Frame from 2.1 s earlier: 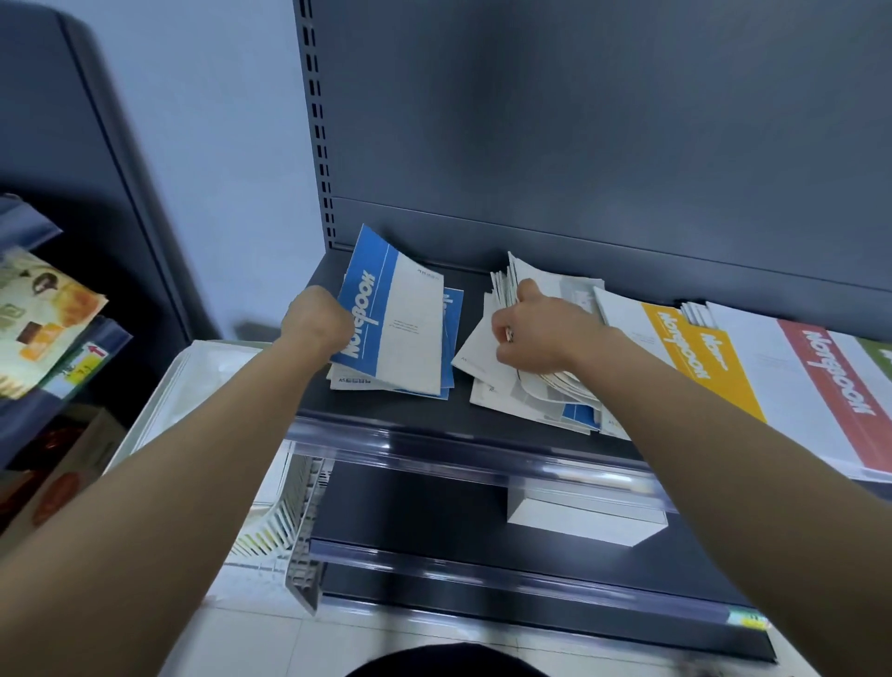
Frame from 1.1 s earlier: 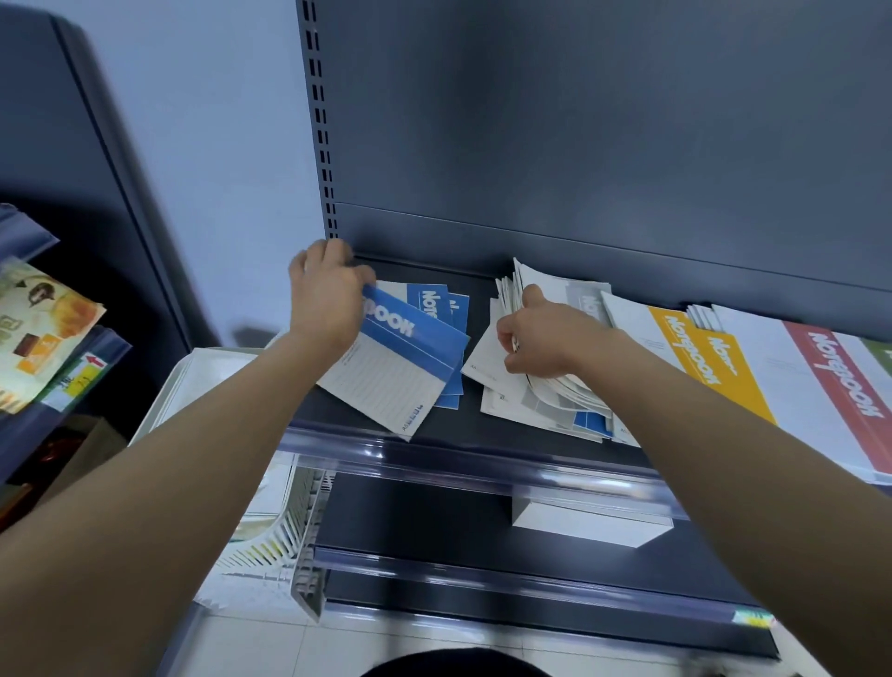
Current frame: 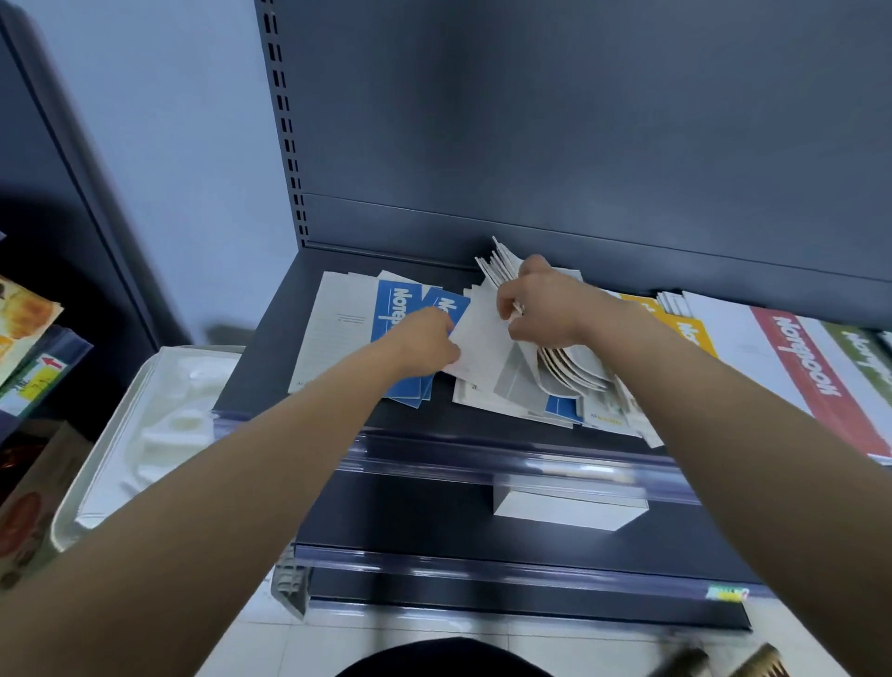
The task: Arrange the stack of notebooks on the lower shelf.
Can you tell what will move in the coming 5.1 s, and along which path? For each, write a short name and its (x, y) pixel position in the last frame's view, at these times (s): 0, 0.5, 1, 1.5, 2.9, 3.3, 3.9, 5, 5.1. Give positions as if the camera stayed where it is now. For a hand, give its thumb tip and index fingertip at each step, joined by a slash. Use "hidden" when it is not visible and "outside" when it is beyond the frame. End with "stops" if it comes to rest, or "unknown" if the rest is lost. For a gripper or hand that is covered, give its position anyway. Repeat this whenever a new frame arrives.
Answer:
blue-striped notebook: hidden (520, 397) (520, 397) (520, 397) (520, 397) (526, 360) (517, 356) (354, 335) (354, 335)
gray-striped notebook: (488, 349) (493, 343) (383, 268) (412, 266) hidden hidden hidden hidden hidden
stack of gray-striped notebooks: (546, 314) (562, 306) (536, 311) (539, 329) (533, 299) (547, 296) (535, 288) stops
left hand: (452, 349)/(452, 345) (425, 349)/(427, 350) (326, 312)/(345, 319) (350, 312)/(372, 317) (473, 314)/(481, 299) (501, 361)/(483, 358) (483, 329)/(469, 330) (429, 323)/(439, 318) (438, 329)/(449, 324)
right hand: (510, 321)/(501, 315) (563, 290)/(541, 278) (487, 345)/(477, 327) (557, 306)/(542, 292) (505, 367)/(493, 286) (542, 317)/(517, 255) (539, 330)/(512, 270) (533, 315)/(509, 268) (541, 310)/(513, 262)

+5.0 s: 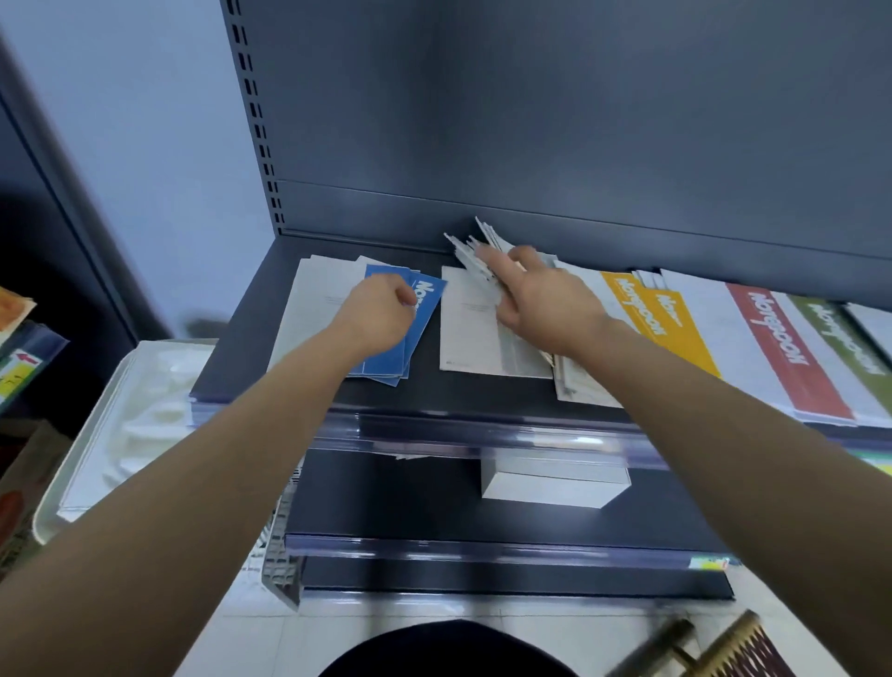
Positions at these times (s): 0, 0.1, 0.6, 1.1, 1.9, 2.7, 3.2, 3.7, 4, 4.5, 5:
stack of gray-striped notebooks: (505, 272) (508, 270) (504, 302) (517, 292) (499, 293) (465, 296) stops
stack of yellow-striped notebooks: (634, 314) (634, 314) (634, 314) (634, 314) (648, 318) (637, 323) (625, 325) (621, 330) (609, 325) stops
stack of red-striped notebooks: (753, 342) (753, 342) (753, 342) (753, 342) (753, 342) (753, 342) (753, 342) (753, 342) (753, 342) (753, 342) (755, 315)
left hand: (404, 302)/(414, 298) (413, 307)/(425, 303) (451, 286)/(461, 283) (567, 350)/(572, 319) (536, 346)/(569, 309) (608, 323)/(605, 302) (575, 318)/(576, 315) (622, 321)/(615, 293) (742, 366)/(737, 328) (780, 418)/(778, 359) (767, 364)/(774, 345)
right hand: (505, 290)/(481, 246) (513, 285)/(484, 239) (496, 347)/(493, 289) (624, 410)/(618, 320) (670, 350)/(656, 311) (683, 321)/(687, 303) (676, 322)/(664, 321) (772, 357)/(785, 360) (828, 356)/(820, 349) (842, 394)/(848, 351) (872, 409)/(876, 363)

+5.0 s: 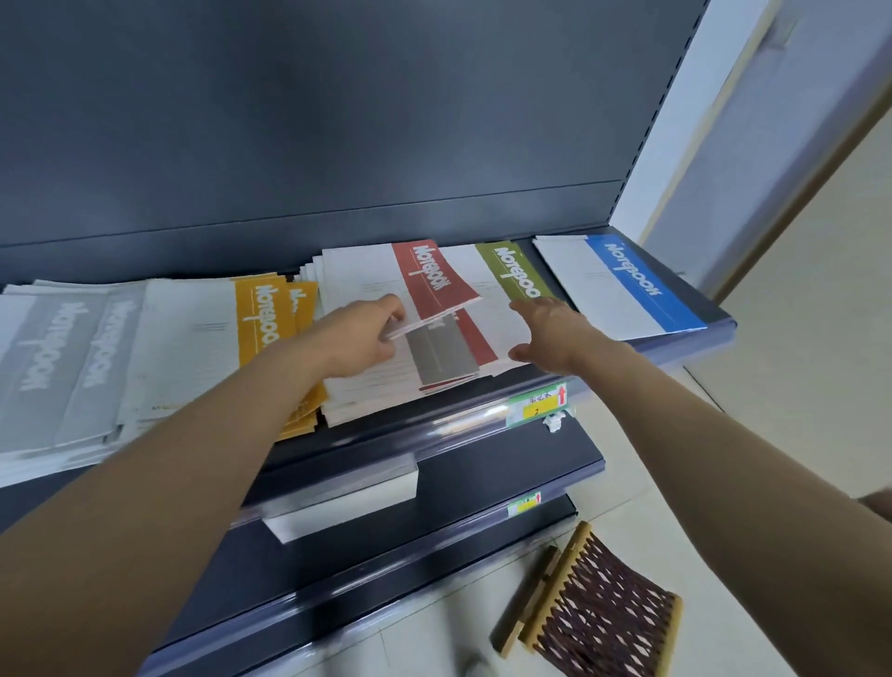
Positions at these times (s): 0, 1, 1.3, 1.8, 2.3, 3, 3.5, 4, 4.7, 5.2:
stack of red-striped notebooks: (397, 286) (388, 291) (384, 289) (392, 314) (395, 320) (394, 304) (396, 265) (389, 268) (412, 299) (455, 296)
gray-striped notebook: (411, 356) (415, 350) (419, 338) (522, 275) (540, 243) (561, 252) (526, 289) (420, 336) stops
left hand: (394, 341)/(405, 316) (382, 349)/(383, 330) (375, 343)/(379, 323) (391, 371)/(391, 339) (398, 382)/(398, 340) (405, 376)/(415, 342) (351, 337)/(393, 291) (353, 330)/(396, 283) (408, 339)/(403, 304) (371, 371)/(343, 349)
right hand: (509, 350)/(512, 302) (459, 349)/(460, 340) (479, 320)/(489, 314) (601, 252)/(605, 234) (621, 252)/(621, 229) (636, 263)/(643, 246) (606, 280)/(613, 265) (500, 268)/(493, 302) (469, 308)/(470, 300) (513, 307)/(516, 296)

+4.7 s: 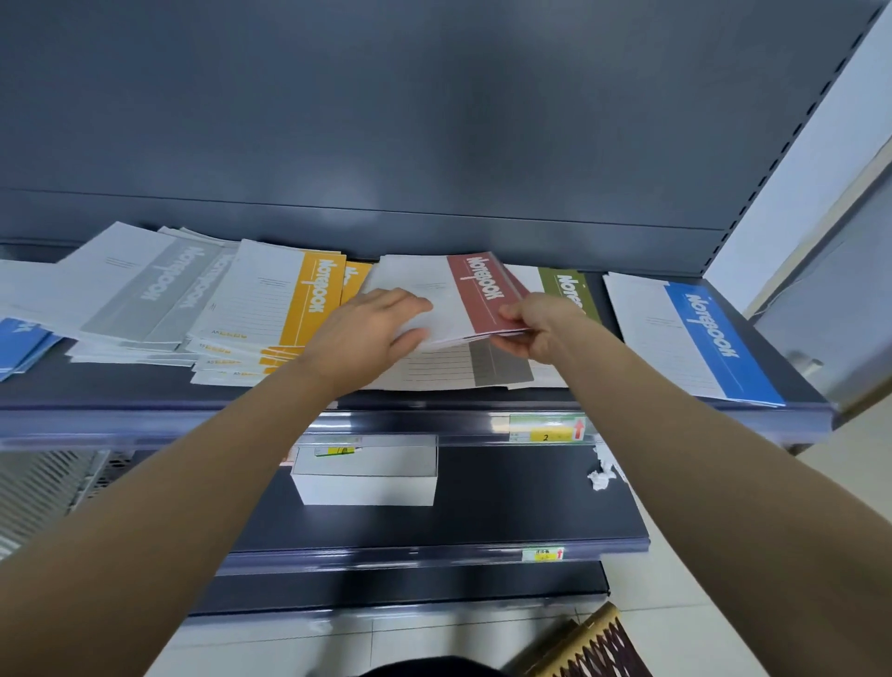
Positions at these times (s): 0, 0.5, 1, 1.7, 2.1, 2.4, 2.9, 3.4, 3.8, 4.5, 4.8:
stack of red-striped notebooks: (449, 297) (495, 307) (512, 313) (527, 303) (529, 303) (533, 305) (534, 307) (549, 278) (553, 254) (520, 272) (514, 280)
gray-striped notebook: (453, 366) (453, 366) (429, 331) (439, 328) (447, 328) (453, 329) (453, 329) (488, 330) (460, 323) (412, 329) (398, 330)
gray-striped notebook: (442, 321) (442, 321) (442, 321) (442, 321) (442, 321) (442, 321) (442, 321) (450, 301) (452, 281) (405, 293) (388, 294)
left hand: (422, 324)/(428, 294) (390, 351)/(375, 328) (422, 369)/(386, 356) (431, 359)/(417, 346) (426, 349)/(402, 339) (418, 334)/(386, 327) (430, 360)/(399, 360) (478, 360)/(393, 341) (437, 351)/(396, 334) (354, 338)/(343, 329) (337, 340)/(326, 322)
right hand: (498, 316)/(502, 310) (547, 327)/(554, 318) (573, 331)/(577, 326) (587, 304)/(591, 307) (590, 312)/(595, 314) (592, 315)/(597, 321) (597, 315)/(603, 319) (619, 309)/(612, 310) (623, 296)/(618, 292) (592, 302)/(591, 308) (582, 309)/(584, 312)

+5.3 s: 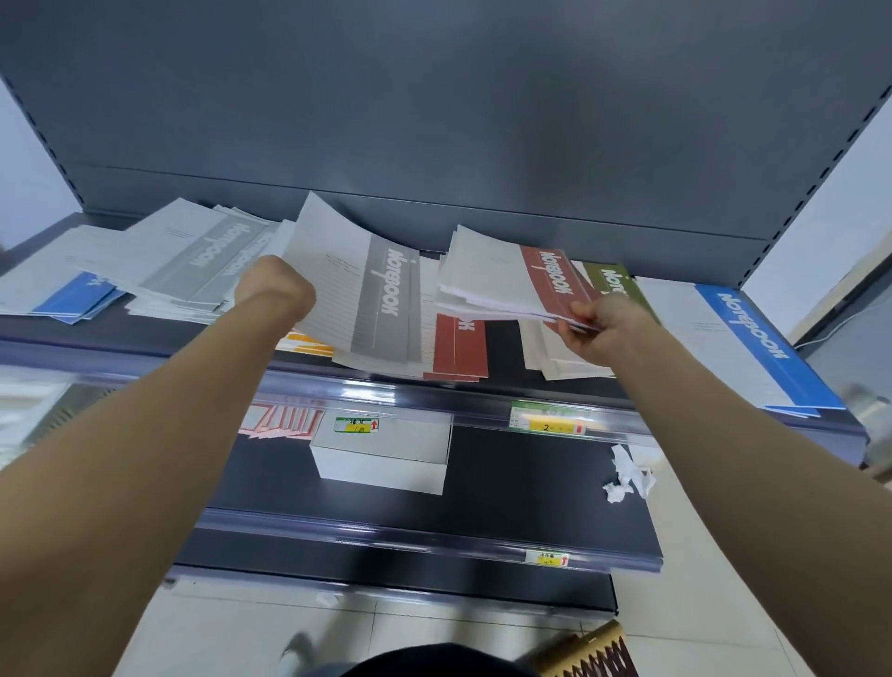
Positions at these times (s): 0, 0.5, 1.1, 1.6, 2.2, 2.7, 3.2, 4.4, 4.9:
stack of red-striped notebooks: (516, 279) (440, 308) (429, 332) stops
gray-striped notebook: (355, 290) (261, 181) (413, 201) (451, 189) (507, 176) (508, 148) (529, 140) (641, 173) (646, 165)
gray-striped notebook: (422, 318) (452, 277) (497, 217) (525, 202) (584, 190) (589, 161) (615, 152) (733, 188) (741, 178)
left hand: (286, 293)/(285, 291) (220, 257)/(202, 231) (363, 256)/(351, 241) (410, 239)/(390, 224) (461, 229)/(446, 214) (465, 211)/(447, 196) (486, 205)/(470, 190) (592, 227)/(579, 213) (599, 220)/(584, 205)
right hand: (563, 305)/(567, 309) (491, 331)/(486, 324) (533, 255)/(528, 275) (548, 352)/(573, 339) (589, 363)/(593, 344) (621, 298)/(599, 278) (600, 309)/(602, 292) (686, 392)/(724, 370) (833, 338)/(829, 345)

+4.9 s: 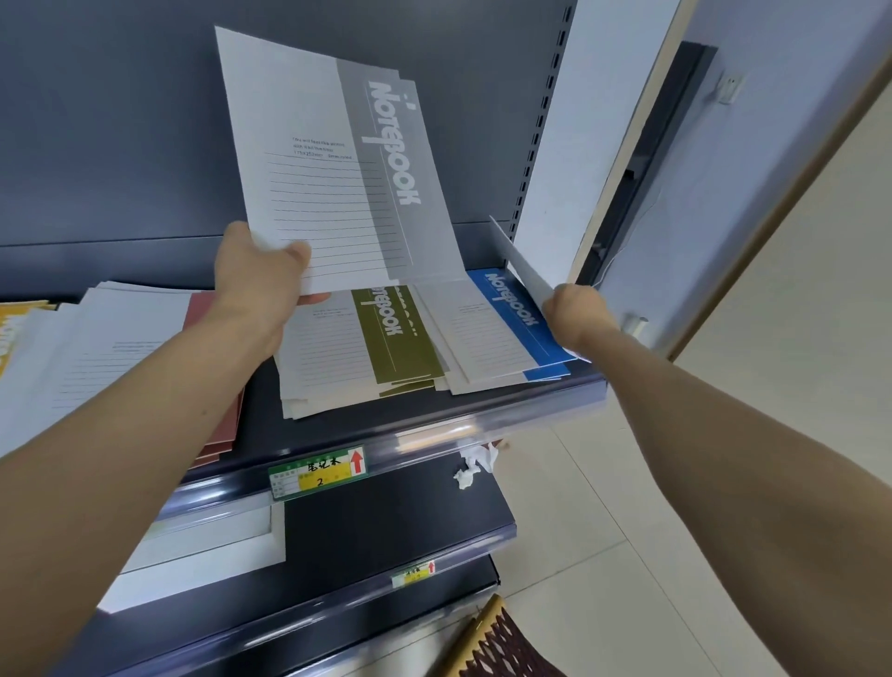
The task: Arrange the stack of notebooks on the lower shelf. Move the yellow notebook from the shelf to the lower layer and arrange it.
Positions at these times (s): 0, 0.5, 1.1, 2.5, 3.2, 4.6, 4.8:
gray-striped notebook: (339, 170) (332, 176) (173, 156) hidden hidden hidden hidden
left hand: (299, 240)/(280, 224) (291, 246)/(272, 231) (116, 257)/(84, 242) unknown
right hand: (557, 306)/(559, 311) (509, 289)/(515, 311) (301, 134)/(313, 204) unknown

